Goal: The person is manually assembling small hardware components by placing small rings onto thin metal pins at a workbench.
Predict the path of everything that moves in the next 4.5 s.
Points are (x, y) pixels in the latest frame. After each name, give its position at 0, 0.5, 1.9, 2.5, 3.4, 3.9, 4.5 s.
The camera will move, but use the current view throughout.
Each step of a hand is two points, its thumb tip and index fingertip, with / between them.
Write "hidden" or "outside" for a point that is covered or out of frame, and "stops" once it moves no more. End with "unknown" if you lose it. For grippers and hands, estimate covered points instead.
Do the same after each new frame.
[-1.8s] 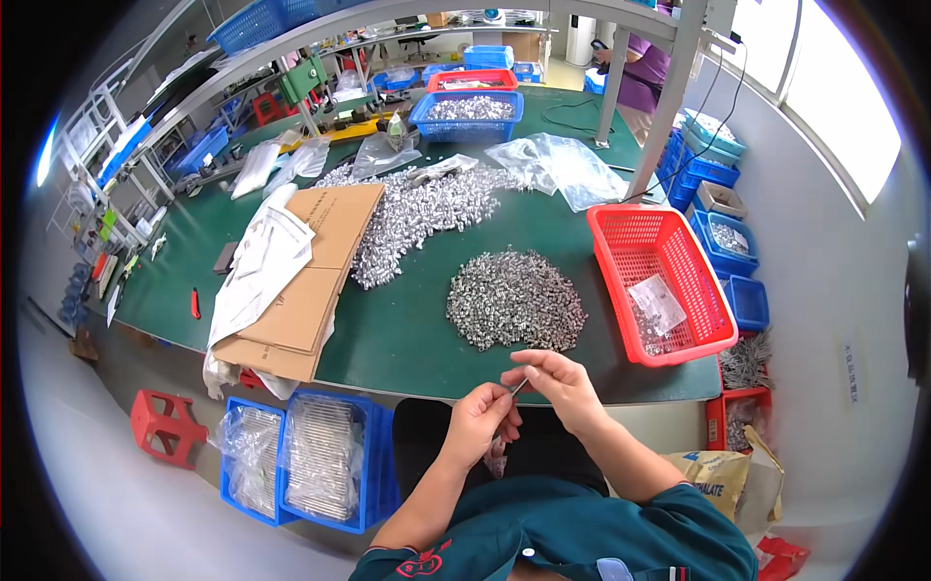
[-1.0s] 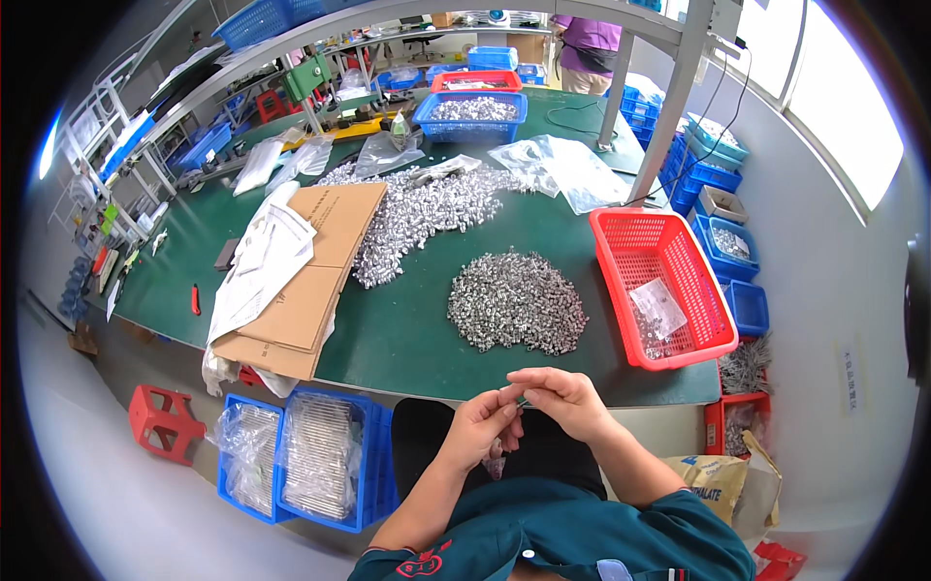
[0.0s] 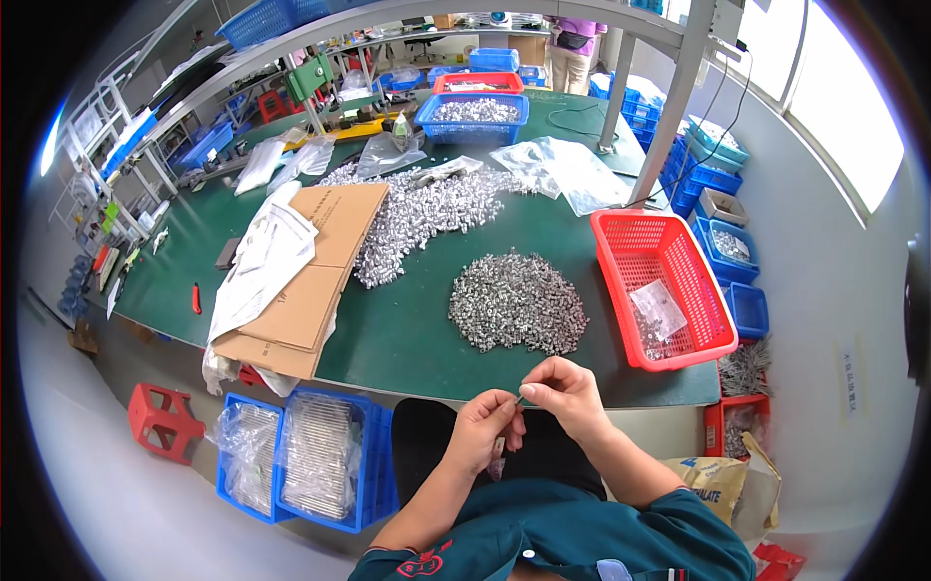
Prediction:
thin metal pin: (519, 401) (524, 407) (498, 388) (500, 389) (516, 402) (519, 412) (512, 398)
left hand: (508, 400)/(516, 406) (513, 405)/(520, 413) (489, 399)/(497, 405) (491, 400)/(498, 406) (504, 407)/(511, 412) (513, 413)/(520, 420) (500, 407)/(507, 413)
right hand: (525, 386)/(528, 382) (529, 392)/(533, 391) (551, 362)/(551, 356) (550, 365)/(552, 360) (530, 392)/(530, 388) (527, 410)/(528, 402) (564, 365)/(563, 355)

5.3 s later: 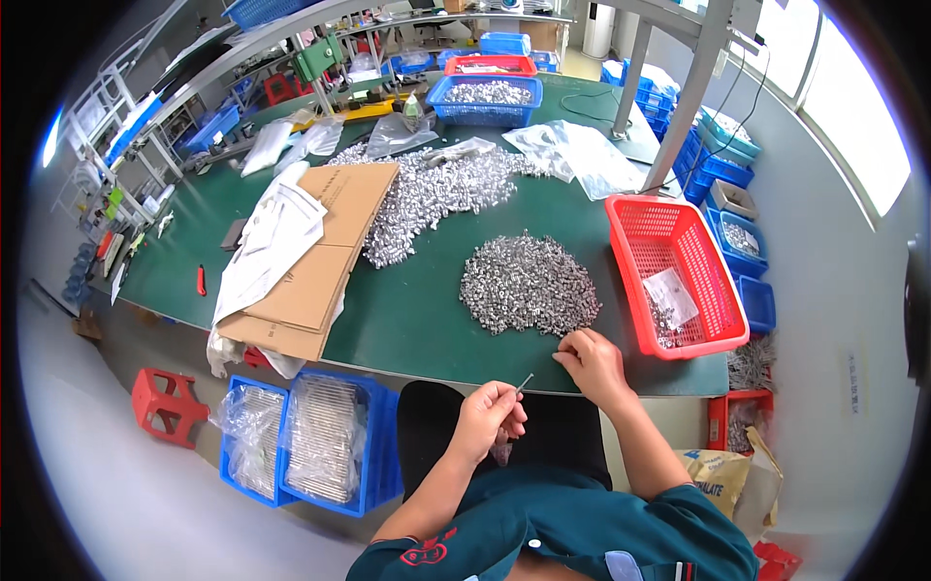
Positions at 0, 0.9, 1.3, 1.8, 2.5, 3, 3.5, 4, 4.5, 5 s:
right hand: (561, 356)/(566, 351) (538, 390)/(544, 386) (544, 369)/(545, 355) (552, 344)/(551, 339) (559, 348)/(560, 345) (559, 350)/(558, 345) (542, 371)/(537, 373) (529, 380)/(523, 379) (548, 335)/(545, 323) (553, 340)/(553, 331)

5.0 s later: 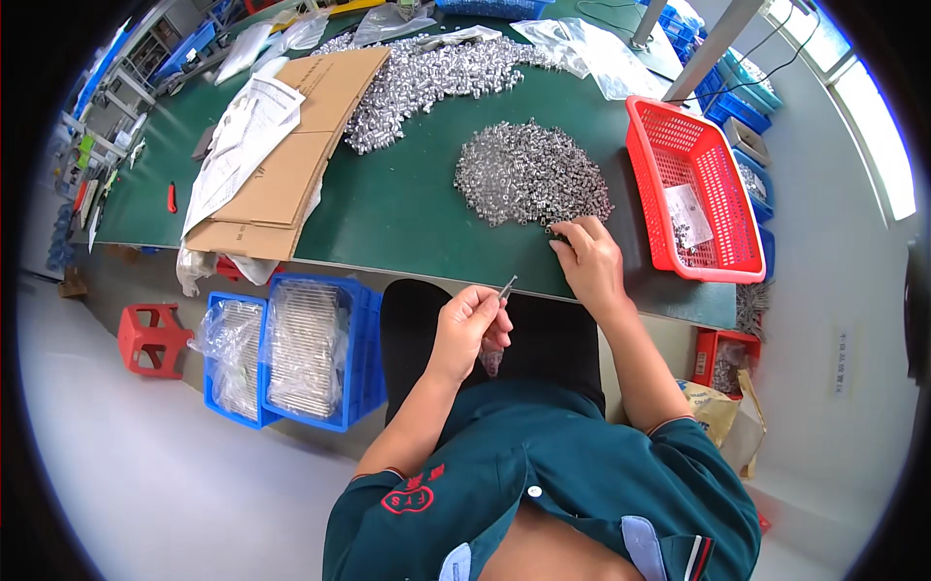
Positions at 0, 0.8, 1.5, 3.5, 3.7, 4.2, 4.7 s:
thin metal pin: (508, 286) (511, 283) (529, 304) (513, 290) (507, 285) (511, 290) (515, 295)
left hand: (494, 296)/(502, 304) (498, 291)/(505, 299) (514, 309)/(519, 316) (499, 299)/(507, 307) (495, 295)/(503, 303) (497, 298)/(504, 304) (502, 303)/(509, 309)
right hand: (558, 242)/(559, 231) (545, 259)/(546, 252) (548, 301)/(551, 292) (545, 245)/(552, 240) (543, 248)/(548, 243) (531, 269)/(532, 275) (530, 274)/(528, 280)

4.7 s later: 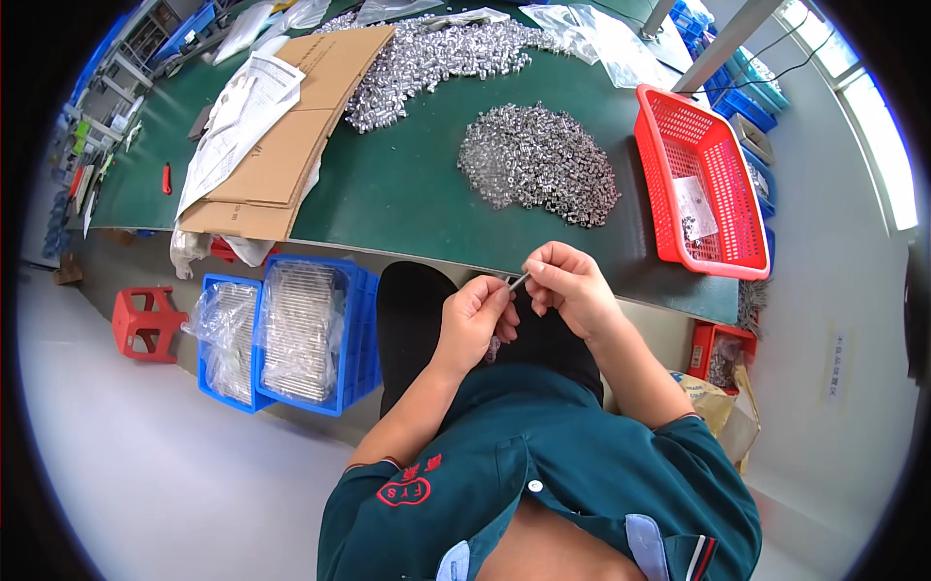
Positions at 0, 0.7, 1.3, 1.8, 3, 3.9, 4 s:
thin metal pin: (518, 282) (521, 285) (514, 270) (503, 269) (502, 266) (523, 280) (524, 281)
left hand: (504, 289)/(511, 296) (510, 290)/(518, 299) (500, 279)/(509, 288) (488, 280)/(499, 288) (487, 277)/(498, 283) (507, 288)/(513, 296) (507, 288)/(513, 296)
right hand: (535, 261)/(532, 267) (540, 269)/(537, 270) (531, 260)/(525, 248) (540, 219)/(541, 209) (536, 233)/(538, 227) (547, 273)/(548, 265) (548, 273)/(550, 265)

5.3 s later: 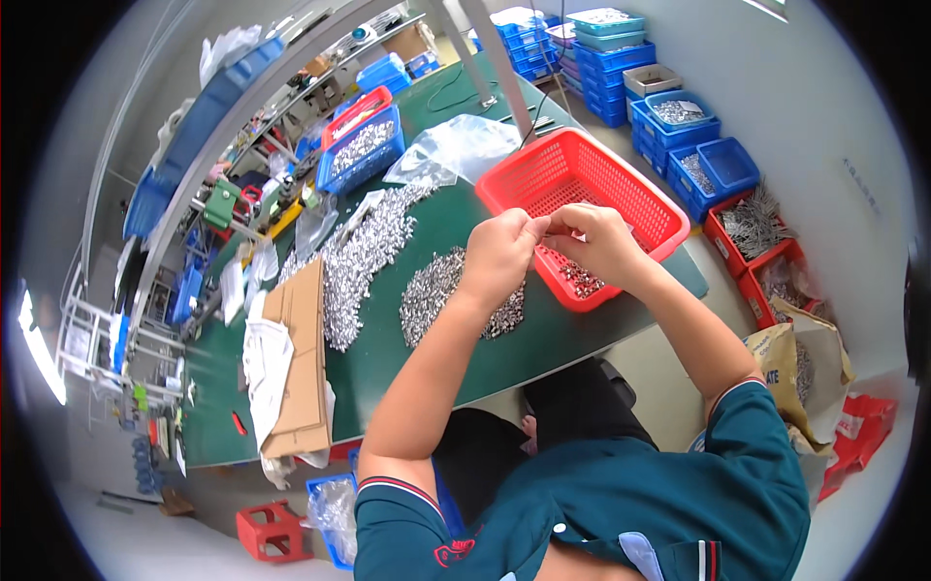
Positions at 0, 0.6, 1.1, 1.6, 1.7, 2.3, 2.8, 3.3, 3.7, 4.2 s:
thin metal pin: (544, 234) (538, 238) (504, 260) (451, 388) (456, 401) (476, 394) (480, 393) (480, 394) (489, 396) (505, 413)
left hand: (542, 222)/(532, 242) (536, 221)/(529, 249) (485, 255)/(487, 278) (451, 400)/(461, 406) (460, 413)/(468, 417) (479, 408)/(486, 411) (483, 408)/(490, 411) (482, 407)/(490, 410) (488, 411)/(493, 411) (503, 421)/(508, 422)
right hand: (551, 244)/(551, 229) (546, 246)/(548, 234) (586, 238)/(583, 229) (513, 336)/(503, 321) (508, 336)/(497, 319) (491, 351)/(483, 341) (489, 350)/(485, 343) (482, 350)/(479, 343) (491, 382)/(489, 374) (510, 408)/(506, 398)

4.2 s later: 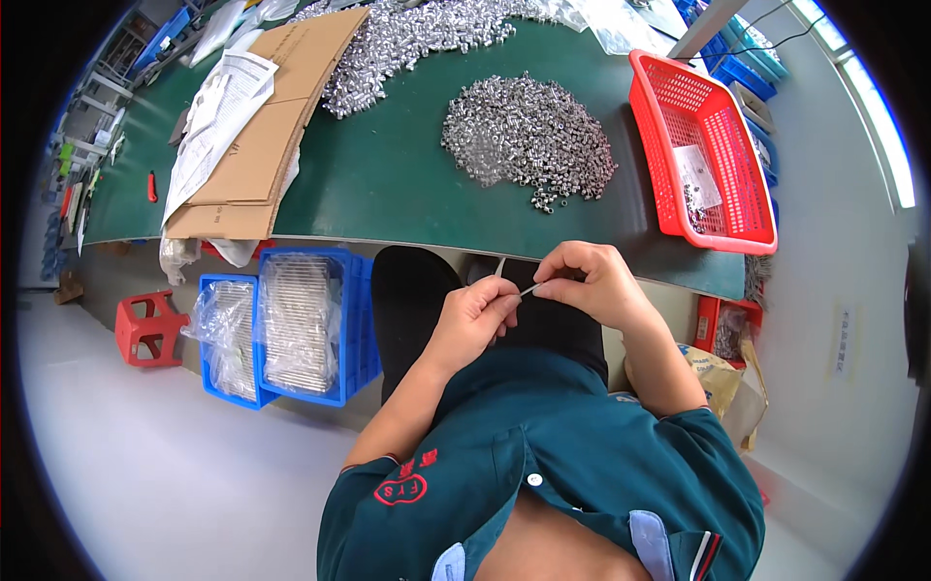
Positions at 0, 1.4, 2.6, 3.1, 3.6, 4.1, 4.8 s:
thin metal pin: (527, 290) (516, 271) (529, 275) (539, 283) (520, 269) (526, 269) (514, 264)
small metal ring: hidden hidden (551, 219) (551, 219) (552, 221) (536, 260) hidden
left hand: (514, 298)/(518, 301) (508, 285)/(515, 289) (512, 285)/(517, 288) (524, 292)/(530, 292) (507, 280)/(513, 287) (509, 278)/(516, 282) (501, 278)/(509, 284)
right hand: (542, 289)/(545, 275) (552, 218)/(556, 206) (547, 273)/(547, 261) (535, 290)/(544, 278) (558, 227)/(558, 213) (542, 256)/(539, 251) (546, 242)/(542, 224)

